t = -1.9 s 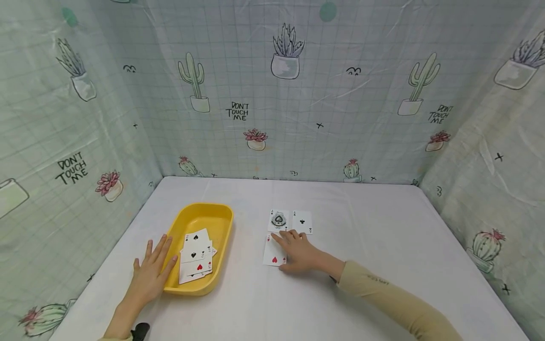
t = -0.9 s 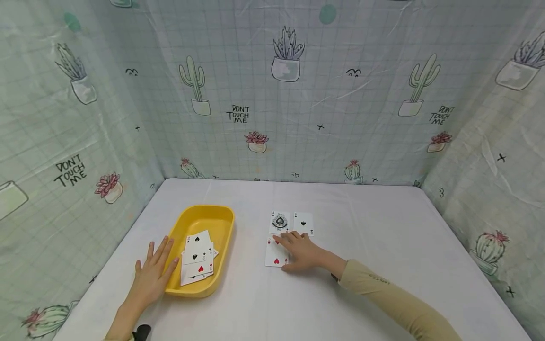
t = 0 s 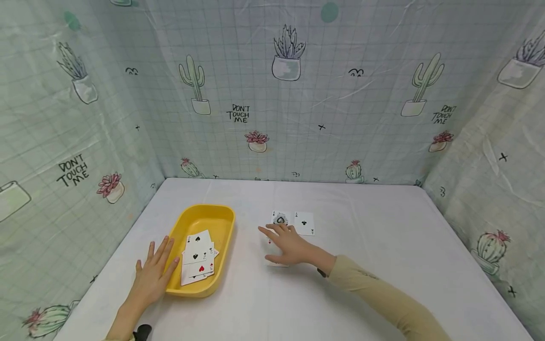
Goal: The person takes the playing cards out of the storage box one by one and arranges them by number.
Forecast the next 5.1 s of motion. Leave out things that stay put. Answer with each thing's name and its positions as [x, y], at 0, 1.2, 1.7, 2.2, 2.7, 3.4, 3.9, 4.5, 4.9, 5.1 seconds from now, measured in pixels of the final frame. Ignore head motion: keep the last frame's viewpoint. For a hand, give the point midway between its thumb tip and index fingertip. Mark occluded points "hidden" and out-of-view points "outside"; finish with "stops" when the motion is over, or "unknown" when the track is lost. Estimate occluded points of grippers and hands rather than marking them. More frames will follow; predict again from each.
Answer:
right hand: [260, 243] [213, 246] [202, 249] [192, 252] [191, 251] [194, 255] [193, 256] [192, 249] [195, 243] [198, 241]

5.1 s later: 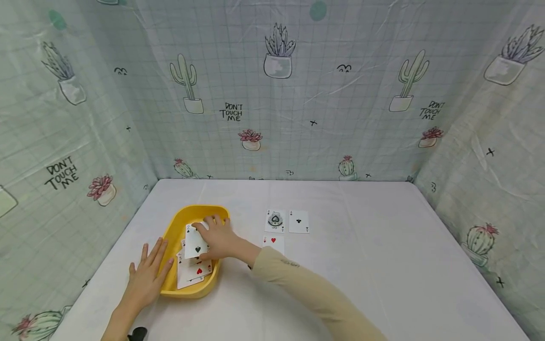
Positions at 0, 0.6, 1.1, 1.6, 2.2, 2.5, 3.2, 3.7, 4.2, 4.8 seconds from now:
two of spades playing card: [197, 241] [205, 239] [225, 244] [255, 247] [283, 245] [293, 247] [299, 249] stops
right hand: [193, 243] [203, 240] [223, 244] [253, 247] [283, 246] [291, 249] [298, 252] [297, 253] [297, 253] [293, 252]

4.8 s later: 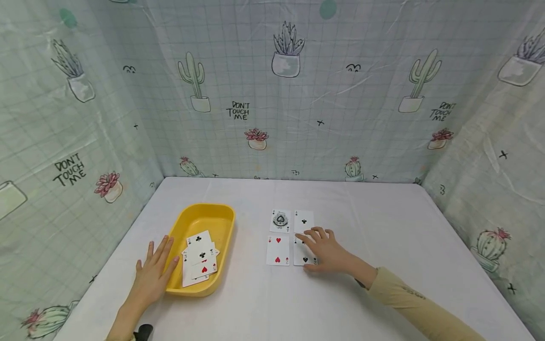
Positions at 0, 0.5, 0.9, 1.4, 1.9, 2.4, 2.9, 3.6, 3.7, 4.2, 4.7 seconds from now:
right hand: [298, 252] [280, 245] [266, 242] [241, 237] [214, 244] [197, 253] [194, 249] stops

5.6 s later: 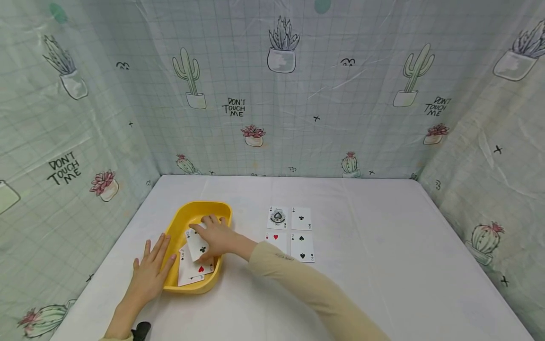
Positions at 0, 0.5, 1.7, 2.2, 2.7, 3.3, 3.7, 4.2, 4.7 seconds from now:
two of clubs playing card: [198, 242] [210, 236] [273, 241] [293, 243] [313, 245] [332, 242] stops
right hand: [190, 244] [203, 236] [266, 243] [287, 245] [307, 246] [326, 243] [325, 243] stops

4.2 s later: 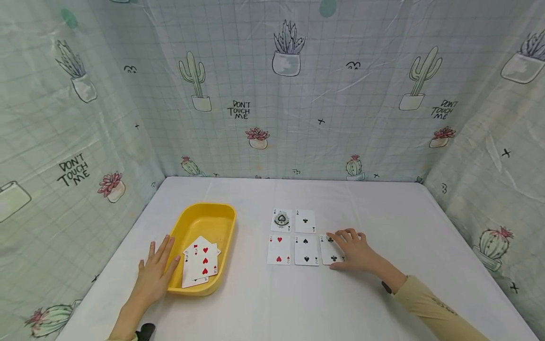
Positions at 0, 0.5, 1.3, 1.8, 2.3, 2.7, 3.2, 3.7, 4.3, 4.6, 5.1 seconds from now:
right hand: [328, 251] [327, 252] [313, 241] [279, 240] [246, 238] [222, 241] [198, 247] [190, 255] [192, 262] stops

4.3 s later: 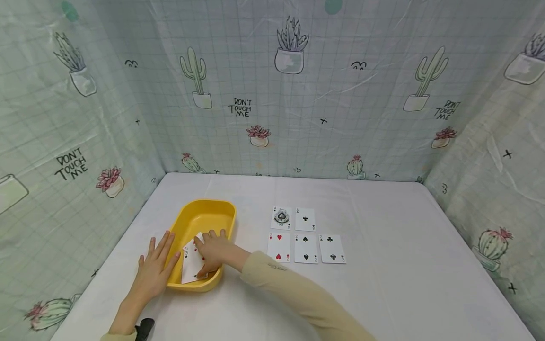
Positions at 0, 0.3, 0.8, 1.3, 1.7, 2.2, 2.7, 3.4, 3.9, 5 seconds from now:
three of hearts playing card: [199, 259] [198, 259] [197, 258] [196, 253] [202, 245] [212, 251] [234, 261] [264, 276] [275, 285] [276, 285]
right hand: [192, 259] [193, 261] [191, 260] [188, 254] [195, 245] [207, 252] [228, 261] [258, 276] [268, 285] [270, 286]

